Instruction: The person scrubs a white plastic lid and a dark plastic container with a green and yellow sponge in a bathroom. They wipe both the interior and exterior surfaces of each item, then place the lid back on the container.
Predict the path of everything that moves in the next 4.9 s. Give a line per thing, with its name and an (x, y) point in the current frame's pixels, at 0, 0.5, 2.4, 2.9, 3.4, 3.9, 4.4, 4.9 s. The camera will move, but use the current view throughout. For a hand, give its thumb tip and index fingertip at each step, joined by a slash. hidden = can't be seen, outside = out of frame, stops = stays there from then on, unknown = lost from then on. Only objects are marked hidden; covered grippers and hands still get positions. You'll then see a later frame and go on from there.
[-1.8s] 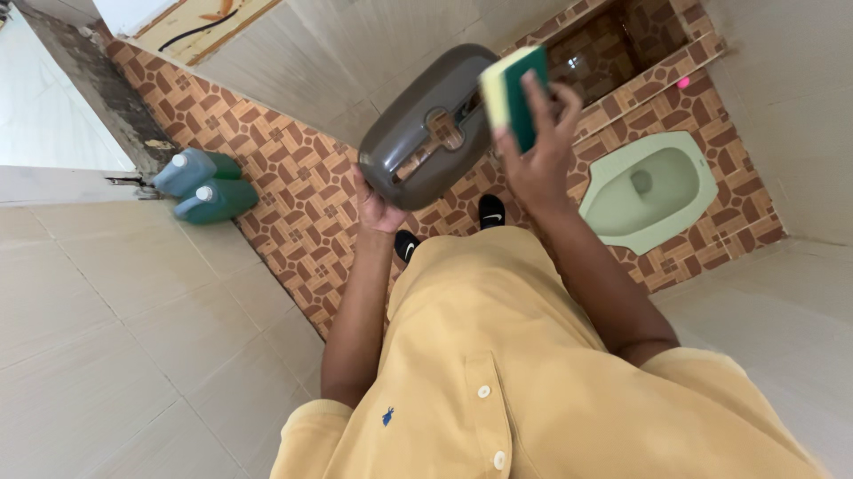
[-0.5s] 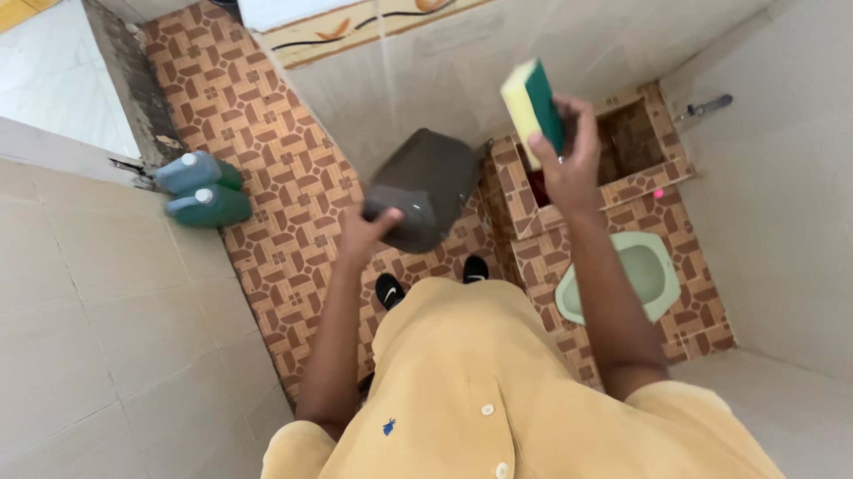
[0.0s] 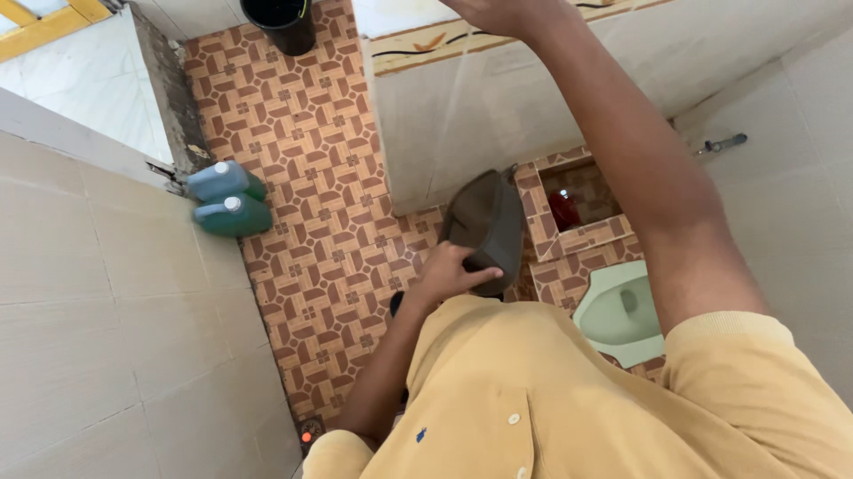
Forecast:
green and yellow sponge: (517, 90) (414, 12) (414, 12) hidden hidden hidden hidden hidden
dark plastic container: (484, 229) (482, 226) (530, 166) (512, 151) (522, 157) (512, 189) (503, 220) (519, 222)
white plastic lid: hidden hidden hidden hidden (776, 106) (601, 167) (567, 166) (563, 163)
left hand: (499, 275)/(471, 271) (501, 280)/(474, 273) (486, 230)/(444, 170) (467, 224)/(437, 174) (469, 220)/(433, 167) (498, 219)/(465, 165) (489, 194)/(468, 168) (484, 188)/(466, 171)

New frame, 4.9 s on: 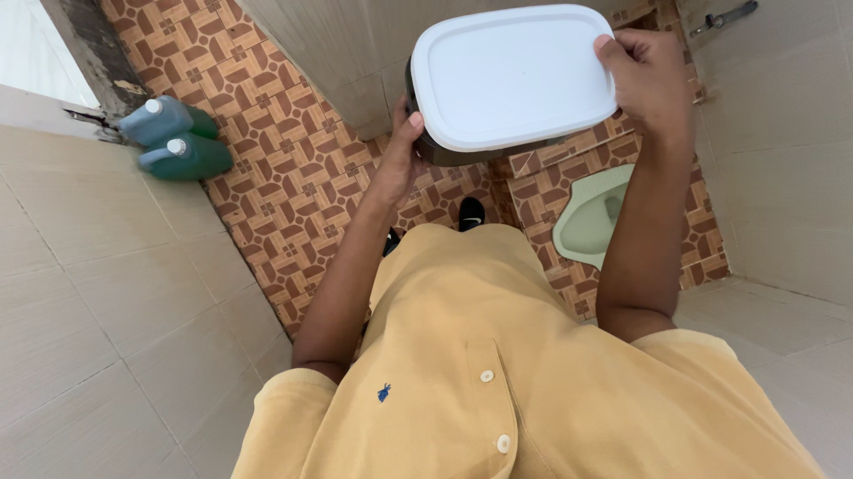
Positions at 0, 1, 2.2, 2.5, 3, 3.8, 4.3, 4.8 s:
dark plastic container: (467, 153) (469, 158) (426, 155) (415, 113) (554, 122) (450, 50) (469, 54) (507, 52)
white plastic lid: (513, 77) (512, 86) (505, 95) (520, 113) (574, 179) outside outside outside
left hand: (417, 114)/(407, 95) (420, 118)/(404, 96) (428, 118)/(412, 102) (440, 158)/(413, 78) (471, 240)/(447, 113) (443, 2)/(423, 0) outside outside/(418, 2)
right hand: (602, 40)/(593, 58) (594, 45)/(586, 69) (583, 51)/(583, 54) (613, 83)/(582, 50) (651, 186)/(646, 40) outside outside outside

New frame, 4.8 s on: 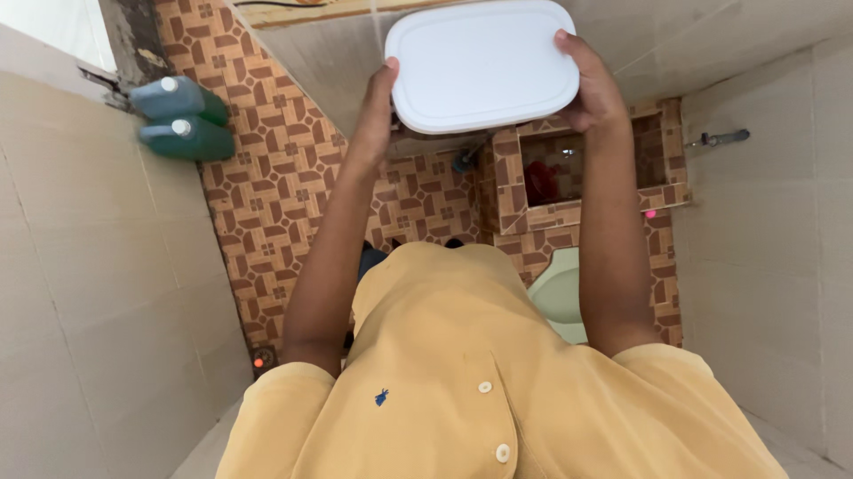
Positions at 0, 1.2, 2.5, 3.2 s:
dark plastic container: (460, 136) (420, 135) (383, 108) (383, 108)
white plastic lid: (481, 67) (490, 69) (465, 79) (465, 79)
left hand: (392, 66)/(393, 69) (399, 63)/(403, 64) (358, 158)/(358, 114) (230, 185)/(226, 158)
right hand: (565, 37)/(542, 39) (574, 40)/(561, 37) (485, 160)/(488, 134) (257, 182)/(243, 146)

